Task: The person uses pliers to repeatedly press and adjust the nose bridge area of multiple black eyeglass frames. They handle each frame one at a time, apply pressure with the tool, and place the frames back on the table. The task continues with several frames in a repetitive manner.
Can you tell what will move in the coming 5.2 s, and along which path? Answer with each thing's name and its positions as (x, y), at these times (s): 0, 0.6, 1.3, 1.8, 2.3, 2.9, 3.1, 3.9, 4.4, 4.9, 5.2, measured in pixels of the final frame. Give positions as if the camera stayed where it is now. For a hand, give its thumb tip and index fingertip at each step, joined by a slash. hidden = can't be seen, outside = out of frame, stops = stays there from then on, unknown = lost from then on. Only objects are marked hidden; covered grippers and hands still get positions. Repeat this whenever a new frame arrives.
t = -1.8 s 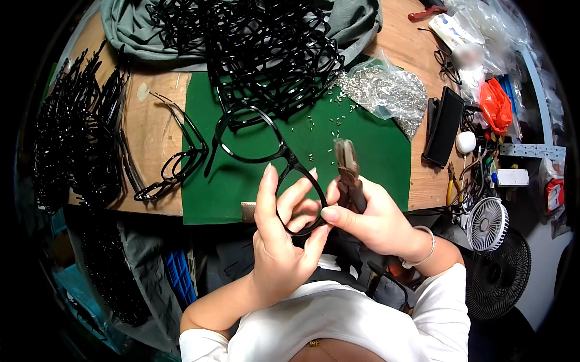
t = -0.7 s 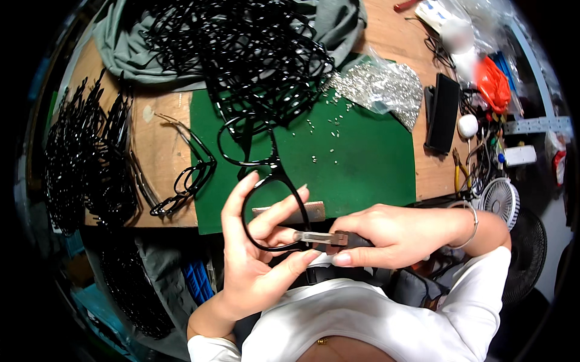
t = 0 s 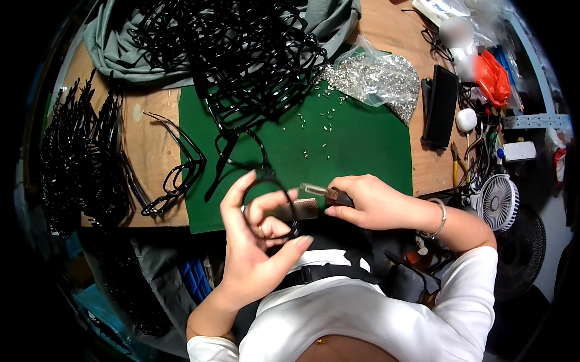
flat-nose pliers with dark handles: (332, 195) (327, 150) (317, 157) (314, 161) (314, 164) (341, 229) (329, 230) (321, 183) (318, 178) (322, 191) (328, 153)
black eyeglass frame: (266, 169) (292, 236) (309, 233) (311, 246) (310, 250) (307, 263) (306, 265) (283, 255) (167, 192) (178, 200) (178, 200)
left hand: (303, 242)/(248, 177) (288, 240)/(290, 228) (313, 235)/(295, 193) (314, 256)/(299, 202) (312, 262)/(300, 206) (301, 277)/(302, 233) (299, 277)/(303, 237) (285, 265)/(276, 216) (183, 180)/(170, 162) (285, 83)/(276, 84) (244, 33)/(280, 40)
right hand: (335, 207)/(335, 193) (333, 164)/(334, 154) (297, 183)/(302, 190) (301, 195)/(307, 199) (297, 205)/(308, 201) (338, 251)/(344, 242) (327, 252)/(336, 240) (321, 196)/(324, 182) (320, 192)/(321, 180) (336, 188)/(325, 168) (337, 169)/(335, 158)

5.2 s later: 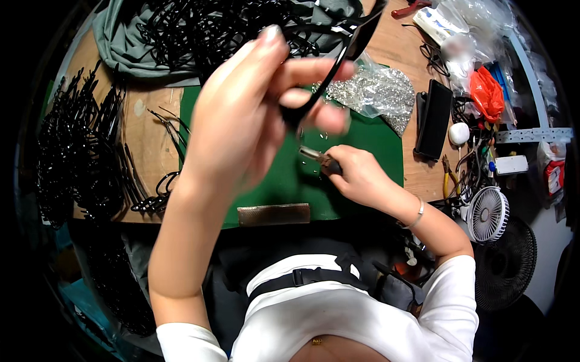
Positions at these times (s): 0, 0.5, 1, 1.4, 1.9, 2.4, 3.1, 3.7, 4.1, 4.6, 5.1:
flat-nose pliers with dark handles: (324, 160) (322, 165) (350, 170) (353, 184) (338, 230) (338, 198) (316, 174) (318, 177) (338, 174) (344, 181) (334, 229)
black eyeglass frame: (337, 65) (272, 172) (289, 148) (291, 149) (287, 155) (283, 148) (296, 234) (307, 234) (313, 222) (311, 255) (311, 263)
left hand: (259, 39)/(290, 49) (307, 239)/(250, 174) (322, 214)/(273, 160) (322, 232)/(267, 156) (311, 239)/(259, 161) (310, 226)/(261, 156) (295, 261)/(289, 223) (302, 247)/(291, 207) (315, 237)/(298, 198) (306, 262)/(299, 216) (303, 272)/(304, 234)
right hand: (332, 176)/(331, 166) (323, 182)/(326, 173) (325, 202)/(328, 199) (337, 227)/(337, 223) (333, 254)/(342, 236) (334, 217)/(337, 185) (328, 186)/(328, 174) (327, 187)/(329, 178) (309, 195)/(313, 192) (327, 217)/(328, 215) (329, 251)/(337, 240)

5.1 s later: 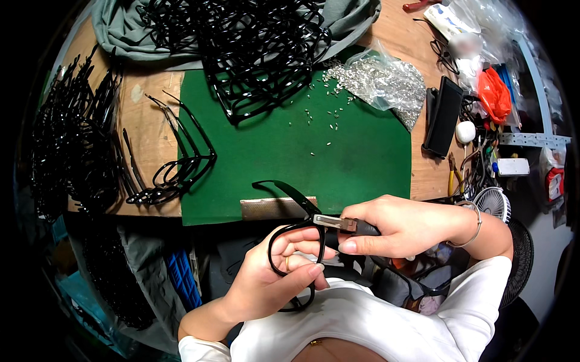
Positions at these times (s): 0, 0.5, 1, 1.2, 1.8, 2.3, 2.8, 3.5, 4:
flat-nose pliers with dark handles: (347, 225) (351, 206) (335, 176) (330, 169) (347, 176) (329, 145) (371, 185) (368, 182) (342, 229)
black eyeglass frame: (321, 260) (318, 255) (193, 173) (175, 180) (181, 189) stops
black eyeglass frame: hidden hidden hidden hidden (271, 104) (296, 166) (306, 136) (298, 143) (297, 150)
left hand: (313, 270)/(315, 229) (312, 262)/(313, 220) (225, 175)/(216, 154) (195, 163)/(177, 140) (269, 91)/(263, 101) (305, 236)/(246, 166) (336, 211)/(295, 148) (330, 239)/(272, 152) (320, 239)/(269, 153)
right hand: (343, 249)/(348, 237) (350, 233)/(353, 219) (328, 192)/(332, 183) (327, 189)/(331, 179) (355, 185)/(352, 164) (339, 155)/(343, 149) (343, 207)/(347, 193) (349, 226)/(342, 218) (343, 254)/(354, 236)

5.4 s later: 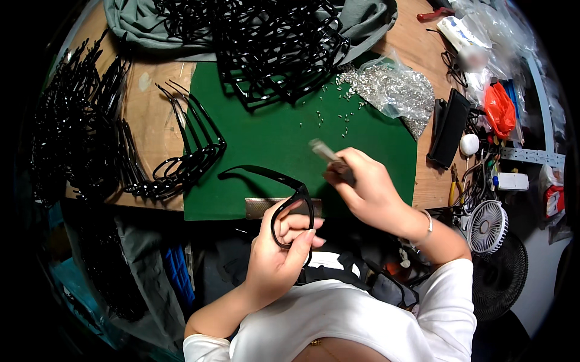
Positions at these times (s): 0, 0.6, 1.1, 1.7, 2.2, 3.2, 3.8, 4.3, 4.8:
flat-nose pliers with dark handles: (336, 162) (342, 164) (343, 165) (343, 167) (344, 171) (344, 168) (352, 180) (345, 232) (349, 186)
black eyeglass frame: (311, 231) (329, 239) (327, 245) (326, 247) (325, 258) (328, 254) (316, 263) stops
left hand: (308, 235)/(299, 204) (326, 248)/(315, 200) (322, 257)/(313, 206) (319, 259)/(311, 206) (318, 267)/(315, 209) (324, 261)/(317, 208) (310, 271)/(308, 218) (306, 277)/(314, 237) (311, 267)/(313, 223)
right hand: (330, 180)/(332, 170) (323, 193)/(328, 203) (322, 205)/(327, 201) (322, 202)/(324, 204) (327, 207)/(329, 213) (328, 201)/(331, 209) (336, 219)/(335, 216) (340, 255)/(349, 240) (346, 212)/(347, 197)

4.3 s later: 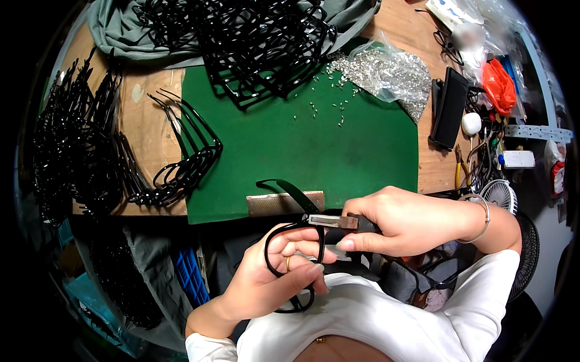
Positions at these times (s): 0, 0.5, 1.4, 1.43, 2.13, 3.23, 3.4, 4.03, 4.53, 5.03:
flat-nose pliers with dark handles: (347, 223) (348, 175) (329, 148) (328, 148) (344, 144) (323, 84) (334, 139) (335, 122) (372, 161) (348, 144)
nested stack of black eyeglass frames: (179, 181) (179, 181) (168, 189) (171, 193) (81, 93) hidden hidden hidden hidden hidden
black eyeglass frame: hidden hidden hidden hidden hidden (343, 3) (271, 147) (266, 168) (275, 136) (291, 124)
left hand: (311, 271)/(316, 230) (314, 262)/(313, 216) (204, 188)/(184, 178) (208, 196)/(191, 188) (103, 100)/(108, 86) (293, 1)/(296, 30) (223, 189)/(219, 158) (309, 234)/(243, 172) (326, 200)/(253, 145) (332, 200)/(270, 132)
right hand: (342, 247)/(352, 230) (346, 202)/(348, 186) (325, 167)/(334, 162) (326, 169)/(335, 163) (334, 163)/(343, 157) (338, 96)/(338, 81) (349, 144)/(348, 120) (344, 135)/(346, 126) (340, 181)/(342, 171) (332, 182)/(332, 187)

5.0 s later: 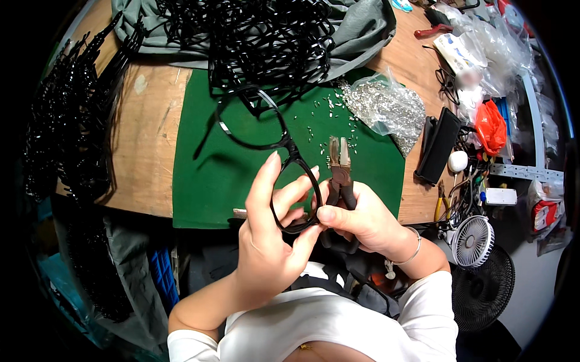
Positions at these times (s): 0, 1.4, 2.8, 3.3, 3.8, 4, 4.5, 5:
flat-nose pliers with dark handles: (341, 176) (328, 206) (329, 174) (332, 177) (344, 162) (354, 158) (330, 163) (331, 191)
black eyeglass frame: (291, 148) (270, 197) (315, 247) (315, 254) (315, 231) (285, 202) (296, 239) (302, 236)
left hand: (318, 225)/(271, 155) (291, 259)/(254, 196) (313, 252)/(304, 209) (311, 262)/(303, 215) (311, 241)/(299, 195) (287, 212)/(280, 179) (293, 248)/(286, 210) (301, 242)/(287, 210)
right hand: (322, 209)/(320, 213) (332, 215)/(339, 182) (312, 199)/(314, 212) (314, 207)/(315, 215) (328, 182)/(322, 188) (343, 175)/(345, 170) (337, 176)/(341, 167) (307, 206)/(308, 205)

